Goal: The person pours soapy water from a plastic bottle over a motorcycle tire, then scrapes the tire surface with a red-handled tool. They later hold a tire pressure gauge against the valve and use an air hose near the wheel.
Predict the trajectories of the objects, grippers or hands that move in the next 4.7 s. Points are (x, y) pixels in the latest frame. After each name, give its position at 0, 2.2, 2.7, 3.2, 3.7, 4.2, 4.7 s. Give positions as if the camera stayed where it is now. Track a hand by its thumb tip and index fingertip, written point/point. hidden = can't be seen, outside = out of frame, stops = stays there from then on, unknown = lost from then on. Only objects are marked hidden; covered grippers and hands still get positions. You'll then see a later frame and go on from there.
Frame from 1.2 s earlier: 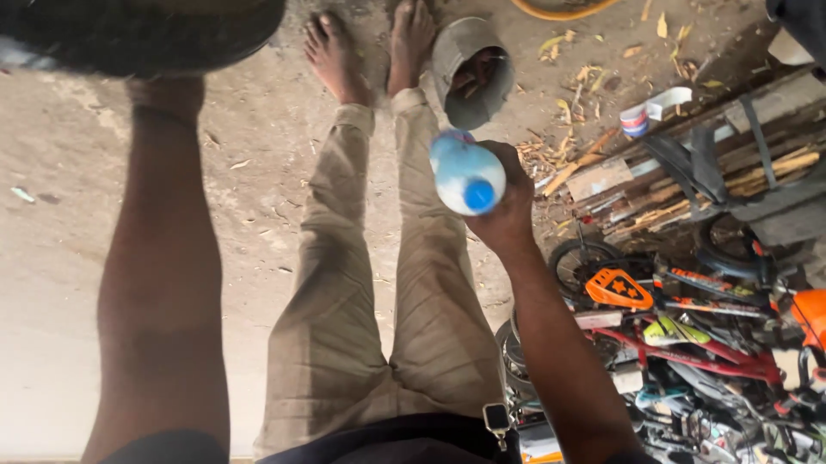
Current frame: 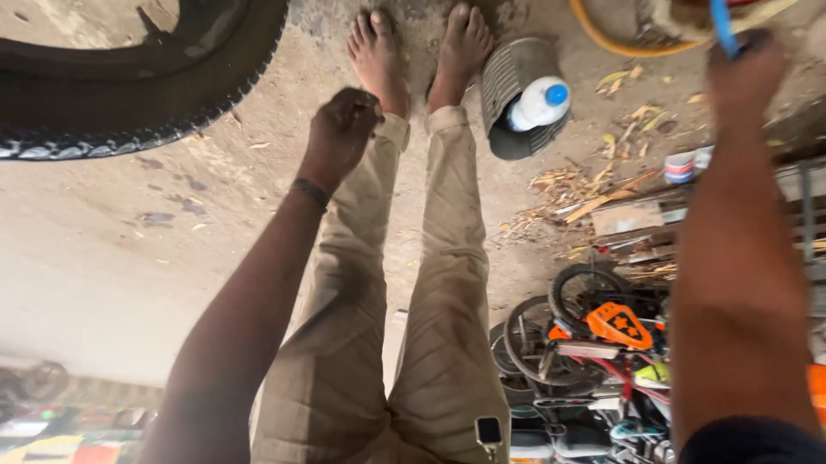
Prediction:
blue tire pressure gauge with hose: hidden (329, 172) (429, 151) (433, 144) (428, 139) (426, 152) (424, 146)
left hand: (380, 105)/(379, 101) (311, 163)/(322, 152) (442, 154)/(432, 138) (445, 143)/(434, 126) (441, 140)/(430, 119) stops

